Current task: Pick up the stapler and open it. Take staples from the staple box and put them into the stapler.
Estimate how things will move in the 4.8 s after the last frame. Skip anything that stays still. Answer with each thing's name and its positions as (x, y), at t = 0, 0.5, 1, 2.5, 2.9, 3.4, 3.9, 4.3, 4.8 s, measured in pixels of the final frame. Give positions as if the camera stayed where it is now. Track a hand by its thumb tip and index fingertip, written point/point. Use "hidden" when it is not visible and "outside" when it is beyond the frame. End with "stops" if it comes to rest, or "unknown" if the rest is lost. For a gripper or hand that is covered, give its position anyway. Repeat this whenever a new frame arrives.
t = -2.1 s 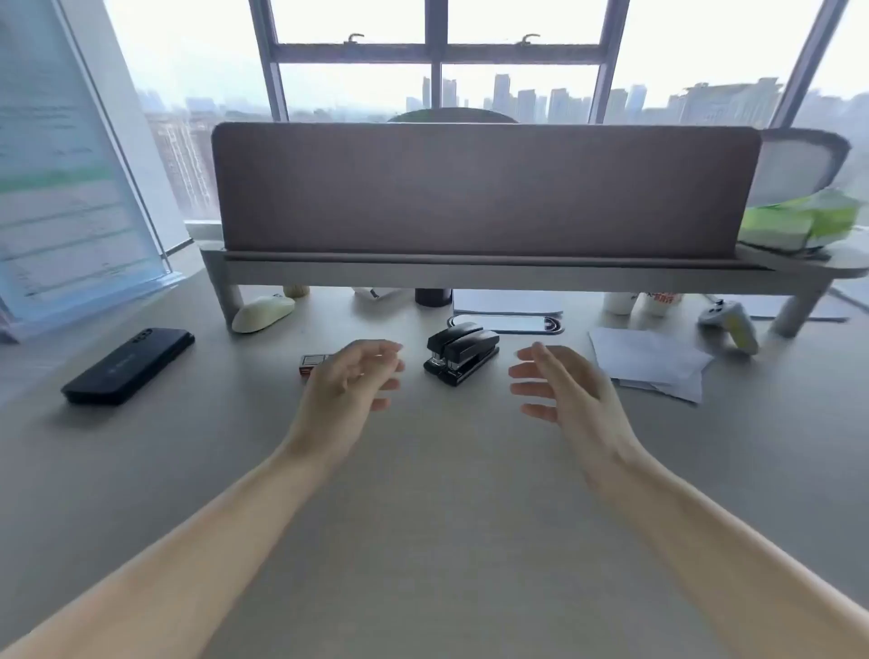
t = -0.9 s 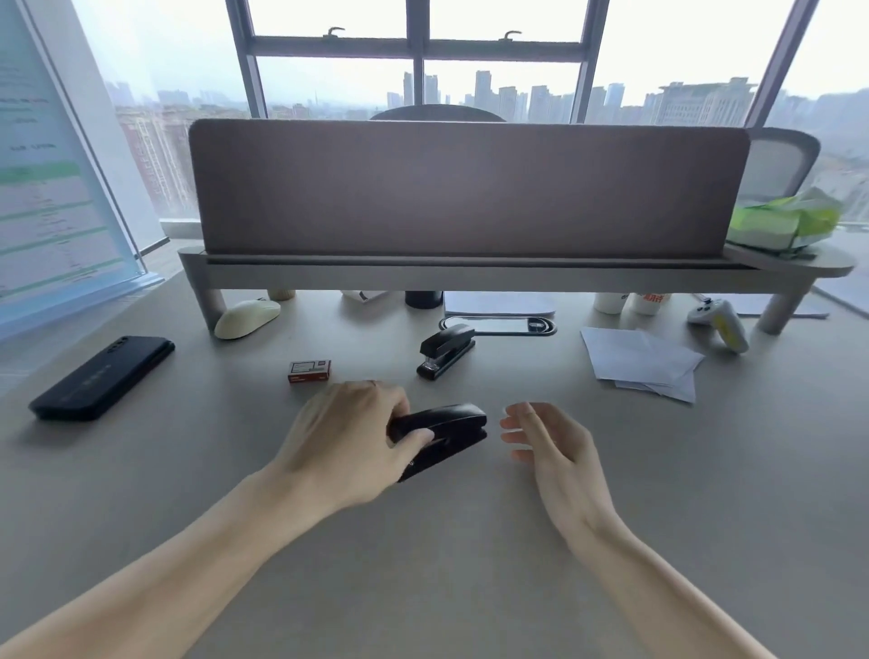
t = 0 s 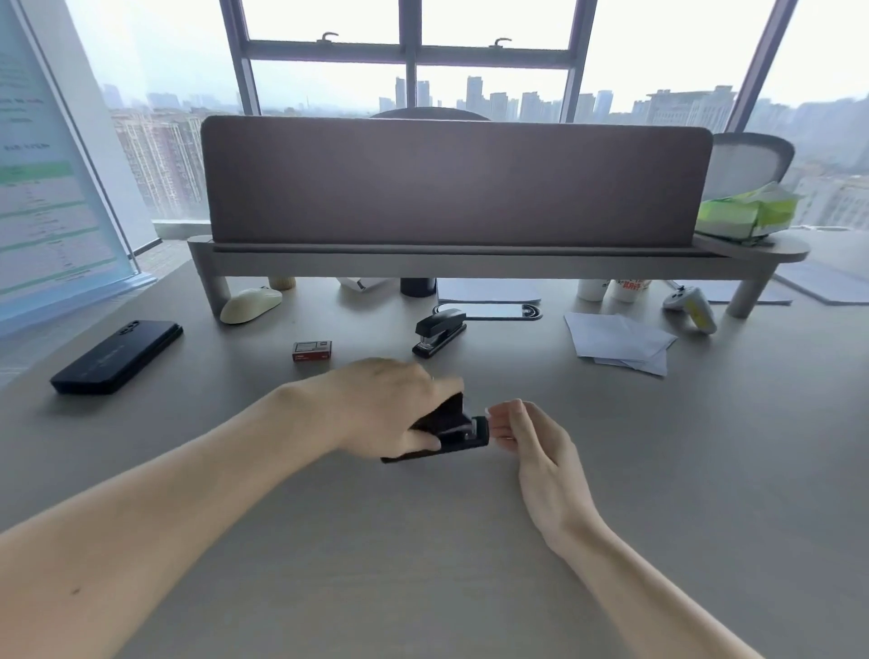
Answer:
large black stapler: (441, 429) (453, 456) (410, 473) (397, 482) (389, 483) stops
red and white staple box: (312, 351) (312, 351) (312, 351) (312, 351) (317, 351) (323, 351) (434, 417) (431, 431) (435, 434)
left hand: (437, 443)/(439, 412) (484, 475)/(469, 448) (350, 383)/(362, 395) (410, 492)/(409, 470) (369, 352)/(363, 333) (307, 357)/(330, 346) (439, 427)/(448, 398) (419, 444)/(429, 405) (423, 452)/(435, 413)
right hand: (513, 400)/(486, 422) (465, 485)/(459, 440) (458, 488)/(466, 436) (461, 497)/(461, 458) (494, 394)/(472, 396) (486, 367)/(454, 392) (495, 378)/(467, 402) (490, 385)/(465, 407) (448, 441)/(448, 413)

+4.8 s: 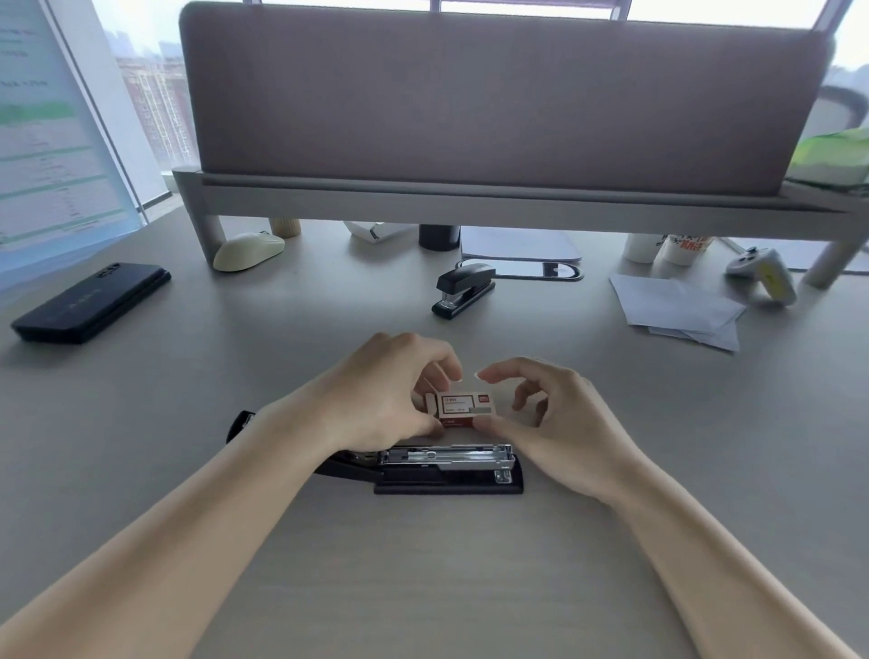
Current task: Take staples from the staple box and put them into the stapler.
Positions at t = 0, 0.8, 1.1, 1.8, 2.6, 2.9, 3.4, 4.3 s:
strip of staples: hidden hidden hidden hidden hidden hidden (455, 355) (469, 405)
left hand: (445, 430)/(461, 384) (438, 418)/(432, 396) (429, 400)/(426, 402) (420, 398)/(436, 399) (418, 397)/(427, 397) (424, 388)/(421, 393) (442, 347)/(437, 352) (462, 418)/(467, 404)
right hand: (475, 418)/(477, 385) (475, 424)/(469, 399) (476, 424)/(471, 401) (475, 423)/(471, 398) (476, 423)/(472, 401) (475, 422)/(471, 400) (495, 369)/(488, 349) (483, 388)/(473, 399)

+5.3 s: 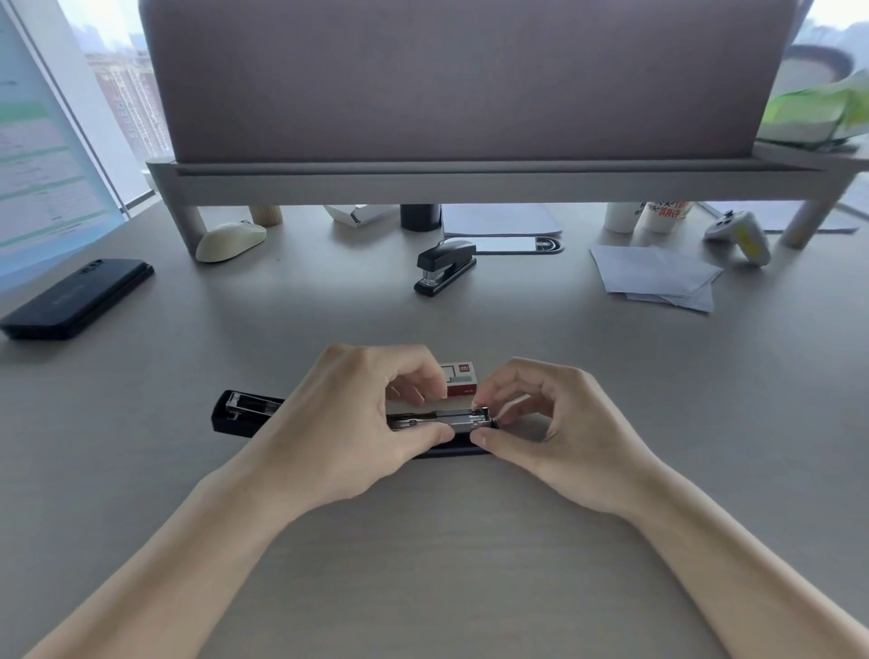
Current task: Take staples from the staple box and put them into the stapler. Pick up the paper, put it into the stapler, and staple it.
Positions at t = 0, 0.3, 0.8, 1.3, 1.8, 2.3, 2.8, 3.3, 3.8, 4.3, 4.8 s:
large black stapler: (424, 424) (426, 424) (425, 427) (405, 430) (450, 413) (480, 414) (479, 419) (464, 429) stops
white sheet of paper: (653, 270) (653, 270) (653, 270) (653, 270) (653, 270) (653, 270) (653, 270) (653, 270) (653, 270) (650, 259) (645, 252)
left hand: (455, 430)/(439, 402) (450, 434)/(433, 421) (457, 440)/(445, 408) (349, 438)/(351, 398) (457, 435)/(462, 398) (487, 346)/(447, 420) (501, 336)/(462, 396) (615, 374)/(577, 321) (639, 397)/(592, 309) stops
right hand: (475, 434)/(482, 412) (475, 434)/(482, 412) (475, 435)/(483, 412) (475, 433)/(482, 412) (475, 433)/(484, 377) (477, 433)/(484, 357) (488, 437)/(488, 355) (658, 336)/(653, 322) (635, 254)/(647, 252) (628, 274)/(641, 293) (637, 271)/(629, 287)

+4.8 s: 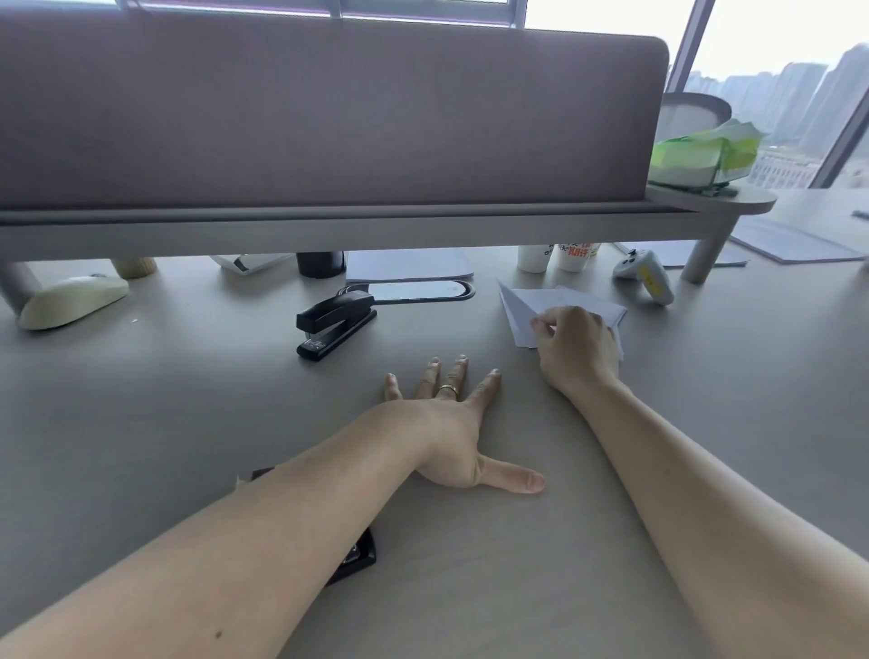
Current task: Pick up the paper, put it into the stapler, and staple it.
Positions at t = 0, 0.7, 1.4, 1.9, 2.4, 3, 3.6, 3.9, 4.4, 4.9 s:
large black stapler: (356, 556) (356, 556) (356, 556) (356, 556) (291, 565) outside outside outside (295, 651) (295, 650)
white sheet of paper: (546, 303) (427, 370) (455, 524) (435, 592) outside outside outside outside outside outside
left hand: (542, 486)/(497, 366) (420, 307)/(429, 339) (319, 437)/(326, 436) (320, 444)/(317, 444) (348, 575)/(333, 515) (409, 557)/(410, 606) (341, 470)/(316, 530) (358, 387)/(352, 421) (390, 415)/(395, 422) (389, 415)/(395, 418)
right hand: (543, 319)/(538, 335) (487, 369)/(479, 339) (492, 447)/(478, 439) (475, 485)/(458, 481) (468, 556)/(441, 546) (489, 495)/(486, 493) (470, 566)/(440, 583) (472, 571)/(448, 592) (474, 579)/(454, 601) (471, 580)/(461, 604)

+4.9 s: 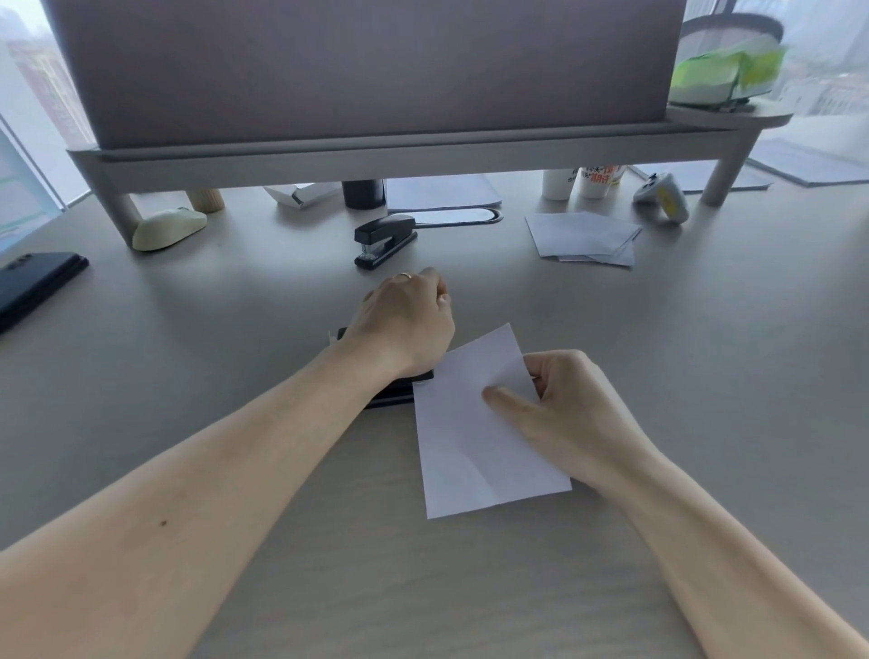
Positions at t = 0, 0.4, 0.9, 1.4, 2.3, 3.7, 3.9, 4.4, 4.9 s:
large black stapler: (396, 390) (396, 392) (396, 393) (396, 392) (399, 393) (369, 378) (369, 378) (344, 364) (352, 358)
white sheet of paper: (481, 425) (481, 426) (483, 426) (482, 426) (481, 425) (483, 425) (483, 424) (485, 421) (476, 380)
left hand: (438, 293)/(441, 300) (436, 294)/(439, 303) (433, 299)/(440, 308) (434, 301)/(442, 307) (444, 306)/(447, 297) (428, 233)/(427, 279) (417, 296)/(418, 313) (381, 379)/(388, 345) (393, 294)/(393, 308)
right hand: (503, 393)/(495, 412) (505, 377)/(505, 403) (507, 378)/(502, 407) (503, 379)/(506, 407) (504, 377)/(507, 401) (506, 381)/(504, 406) (506, 380)/(508, 408) (505, 376)/(494, 405) (505, 336)/(480, 360)

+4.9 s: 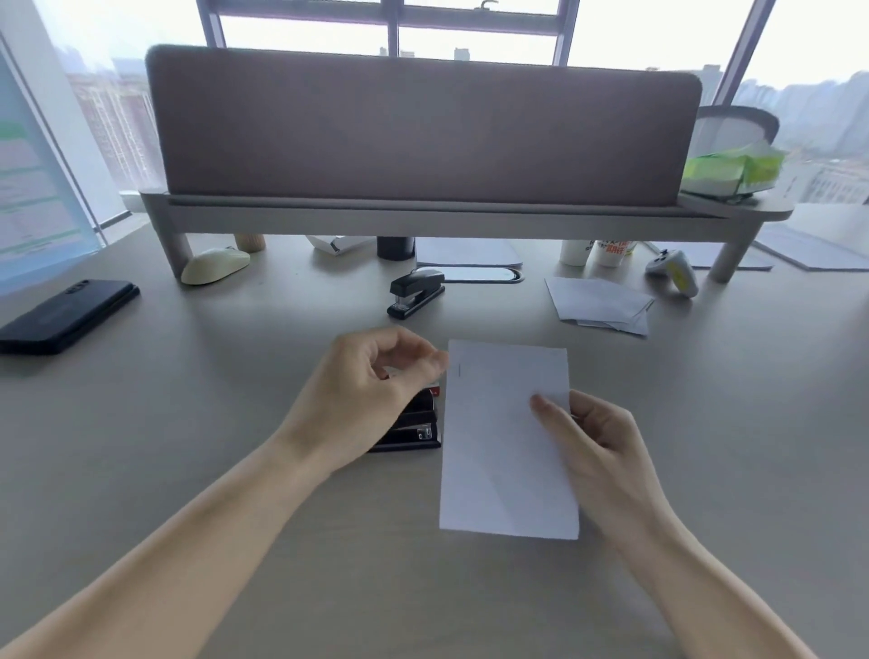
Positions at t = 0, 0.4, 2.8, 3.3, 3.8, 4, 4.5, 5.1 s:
white sheet of paper: (508, 439) (418, 480) (387, 494) (385, 499) (385, 499) (387, 502) (433, 360) outside
left hand: (440, 355)/(437, 367) (404, 390)/(405, 401) unknown
right hand: (537, 399)/(513, 421) (521, 393)/(503, 393) (419, 430)/(427, 426) (423, 431)/(432, 431) (424, 429)/(435, 430) (417, 429)/(430, 421) (452, 417)/(454, 411) outside

